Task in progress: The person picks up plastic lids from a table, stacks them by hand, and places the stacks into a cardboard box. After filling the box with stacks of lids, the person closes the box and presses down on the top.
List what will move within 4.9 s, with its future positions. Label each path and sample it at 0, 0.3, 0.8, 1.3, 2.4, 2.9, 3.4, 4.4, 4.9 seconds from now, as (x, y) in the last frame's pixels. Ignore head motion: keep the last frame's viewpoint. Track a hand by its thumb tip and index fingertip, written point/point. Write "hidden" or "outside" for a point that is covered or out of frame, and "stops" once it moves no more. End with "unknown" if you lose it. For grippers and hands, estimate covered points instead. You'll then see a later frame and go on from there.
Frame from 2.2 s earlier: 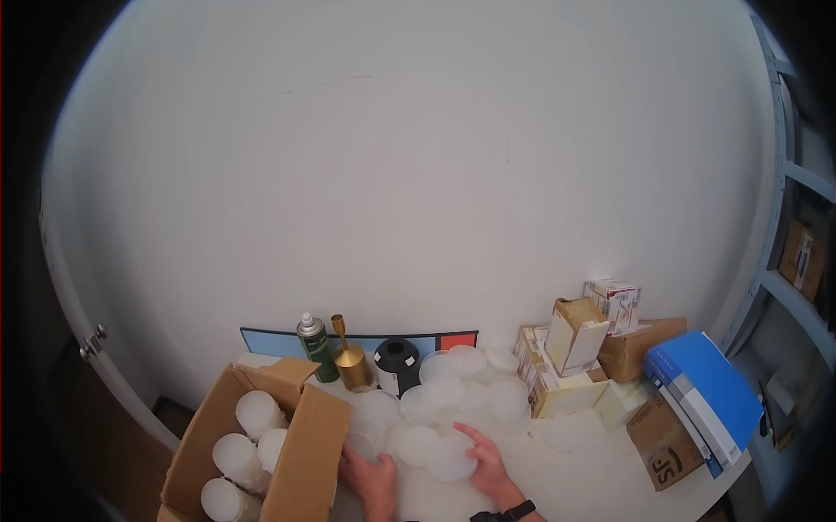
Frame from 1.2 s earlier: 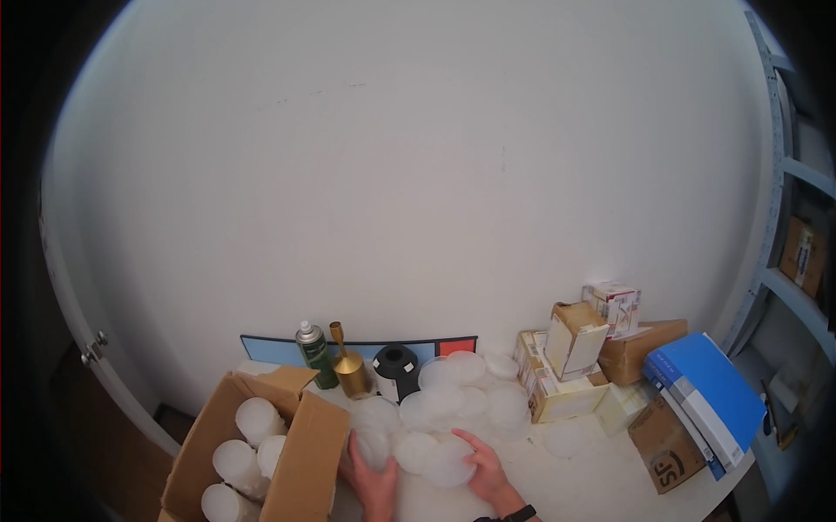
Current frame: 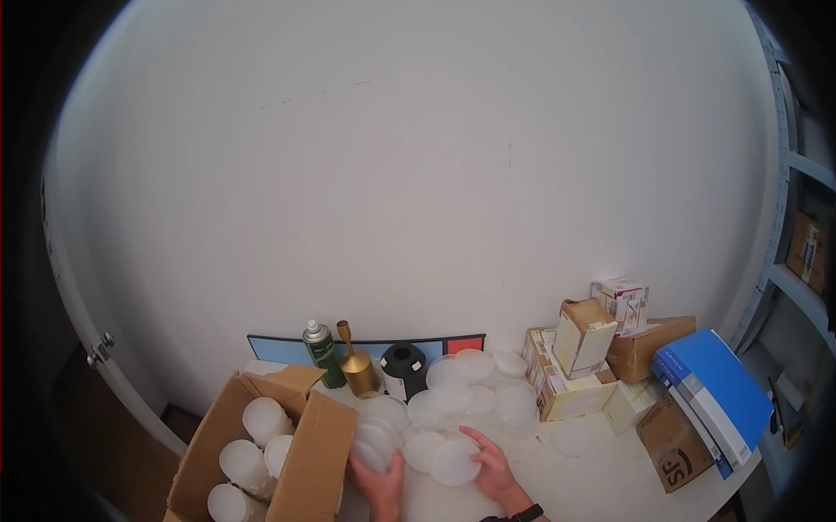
small bunch of translucent plastic lids: (376, 445) (407, 452) hidden hidden hidden hidden hidden hidden hidden
left hand: (398, 456)/(344, 441) (424, 465)/(381, 433) (454, 485)/(433, 445) (453, 488)/(434, 446) (455, 489)/(432, 443) (461, 494)/(435, 444) (454, 489)/(434, 444) stops
right hand: (470, 459)/(459, 429) (468, 456)/(461, 427) (463, 457)/(455, 431) (466, 454)/(442, 442) stops

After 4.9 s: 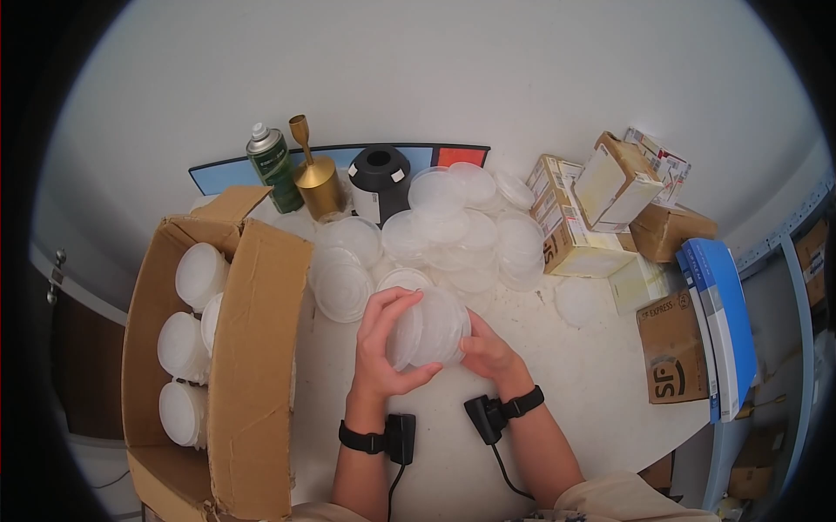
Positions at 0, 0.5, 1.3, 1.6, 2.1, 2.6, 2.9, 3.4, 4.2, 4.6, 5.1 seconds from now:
stack of translucent plastic lids: (431, 328) (430, 330) (431, 328) (430, 328) (429, 330) (425, 334) (426, 335) (431, 334) (461, 304) (459, 305) (469, 297)
small bunch of translucent plastic lids: (344, 287) (344, 287) (344, 287) (344, 287) (344, 287) (344, 287) (344, 287) (344, 287) (346, 291) (349, 291) (367, 300)
left hand: (440, 364)/(419, 296) (438, 362)/(419, 297) (443, 367)/(422, 297) (440, 362)/(424, 298) (440, 362)/(419, 294) (452, 372)/(429, 299) (448, 366)/(442, 306) (449, 360)/(446, 304) (367, 314)/(327, 280) (376, 311)/(322, 278) (389, 316)/(345, 278)

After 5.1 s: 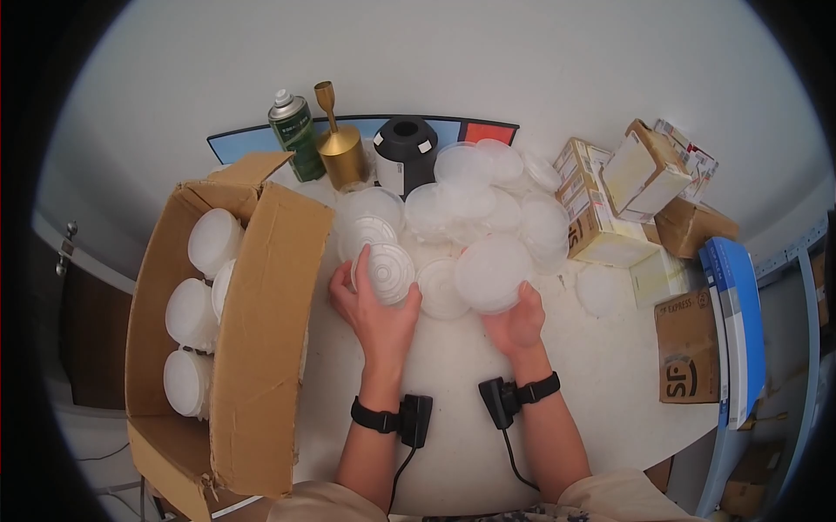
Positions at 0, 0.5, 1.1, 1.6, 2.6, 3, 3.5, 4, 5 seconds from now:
stack of translucent plastic lids: (492, 274) (521, 266) (522, 264) (522, 263) (516, 270) (490, 279) (455, 293) (457, 295) (461, 294)
small bunch of translucent plastic lids: (385, 273) (425, 272) (450, 293) (444, 286) (443, 284) (425, 282) hidden hidden hidden
left hand: (408, 290)/(365, 248) (435, 300)/(410, 249) (458, 329)/(459, 273) (453, 317)/(442, 261) (455, 312)/(421, 246) (445, 313)/(397, 247) (459, 332)/(432, 255) (462, 333)/(433, 253) (470, 337)/(441, 253)
right hand: (526, 281)/(489, 243) (552, 273)/(519, 235) (555, 268)/(521, 236) (557, 270)/(523, 235) (565, 273)/(506, 233) (519, 287)/(482, 240) (486, 314)/(457, 252) stops

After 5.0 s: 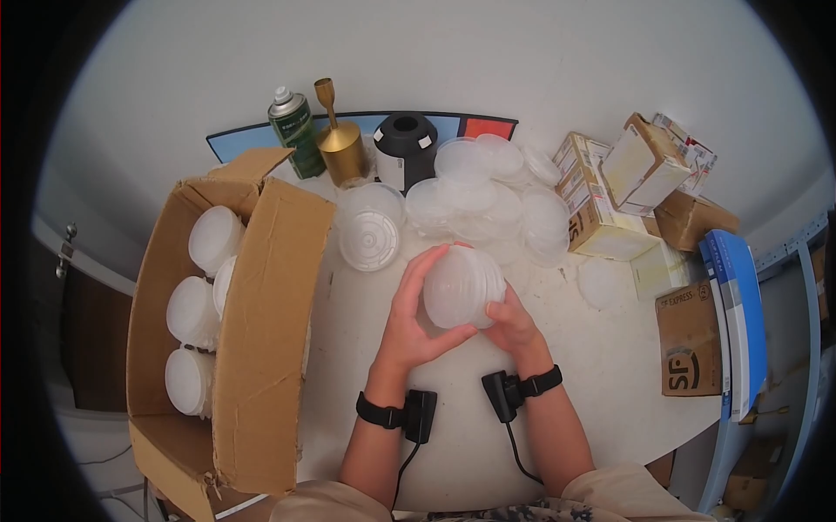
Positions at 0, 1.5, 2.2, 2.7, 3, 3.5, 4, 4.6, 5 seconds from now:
stack of translucent plastic lids: (464, 287) (484, 280) (484, 281) (484, 281) (485, 280) (481, 283) (480, 285) (463, 285) (464, 285)
small bunch of translucent plastic lids: (368, 240) (368, 240) (384, 237) (394, 240) (396, 246) (392, 258) (436, 276) (437, 279) hidden
left hand: (473, 330)/(443, 246) (413, 286)/(391, 248) (407, 281)/(356, 243) (408, 271)/(360, 239) (401, 270)/(384, 242) (402, 276)/(363, 247) (453, 319)/(402, 242) (456, 322)/(403, 239) (464, 324)/(423, 238)
right hand: (487, 306)/(460, 250) (521, 291)/(473, 253) (522, 290)/(475, 247) (521, 291)/(475, 247) (521, 292)/(475, 247) (517, 293)/(471, 246) (494, 304)/(460, 247) unknown

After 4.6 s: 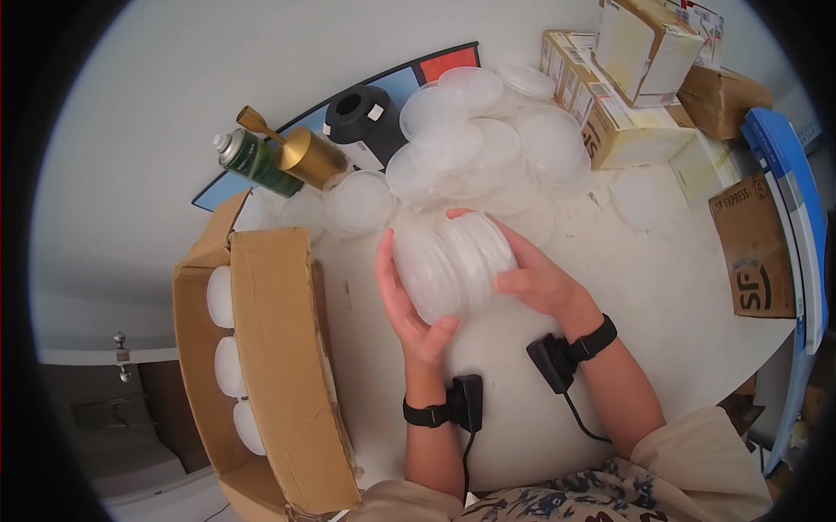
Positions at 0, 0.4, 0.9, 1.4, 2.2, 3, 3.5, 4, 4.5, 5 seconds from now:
stack of translucent plastic lids: (464, 264) (463, 264) (468, 262) (478, 260) (481, 263) (485, 264) (479, 275) (458, 273) (447, 247) (415, 269)
left hand: (461, 315)/(384, 231) (471, 314)/(404, 224) (475, 306)/(414, 220) (491, 308)/(426, 218) (496, 312)/(432, 219) (471, 290)/(416, 216) (485, 301)/(454, 228) (461, 292)/(429, 222) (358, 295)/(393, 223) (338, 298)/(395, 231)

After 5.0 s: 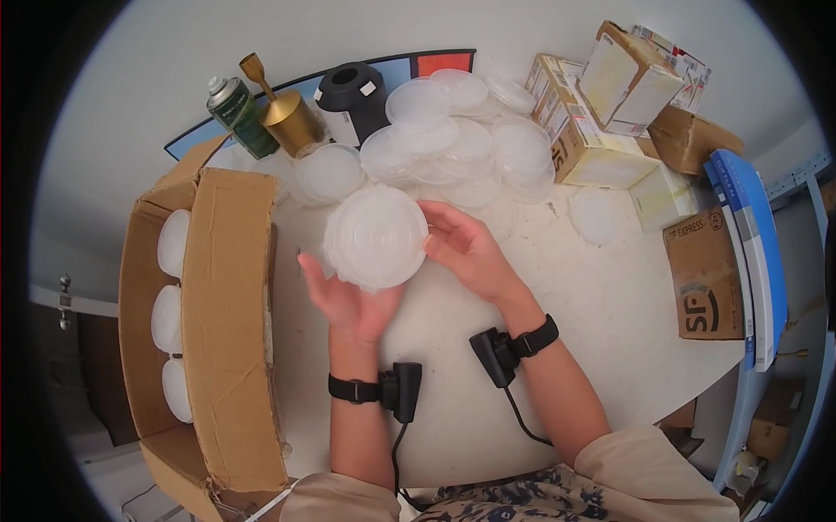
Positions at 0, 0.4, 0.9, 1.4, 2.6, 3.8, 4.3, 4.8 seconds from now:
stack of translucent plastic lids: (375, 238) (347, 229) (335, 231) hidden (335, 231) (399, 226) (407, 227) (407, 229)
small bunch of translucent plastic lids: hidden hidden (461, 147) (461, 147) (454, 154) (428, 208) hidden hidden
left hand: (295, 252)/(361, 201) (294, 249)/(342, 192) (284, 251)/(324, 199) unknown
right hand: (420, 244)/(409, 202) (427, 231)/(411, 200) (482, 196)/(453, 163) (536, 183)/(484, 153) (491, 200)/(466, 164) (445, 220)/(451, 166) (437, 222)/(438, 172) (435, 224)/(427, 182)

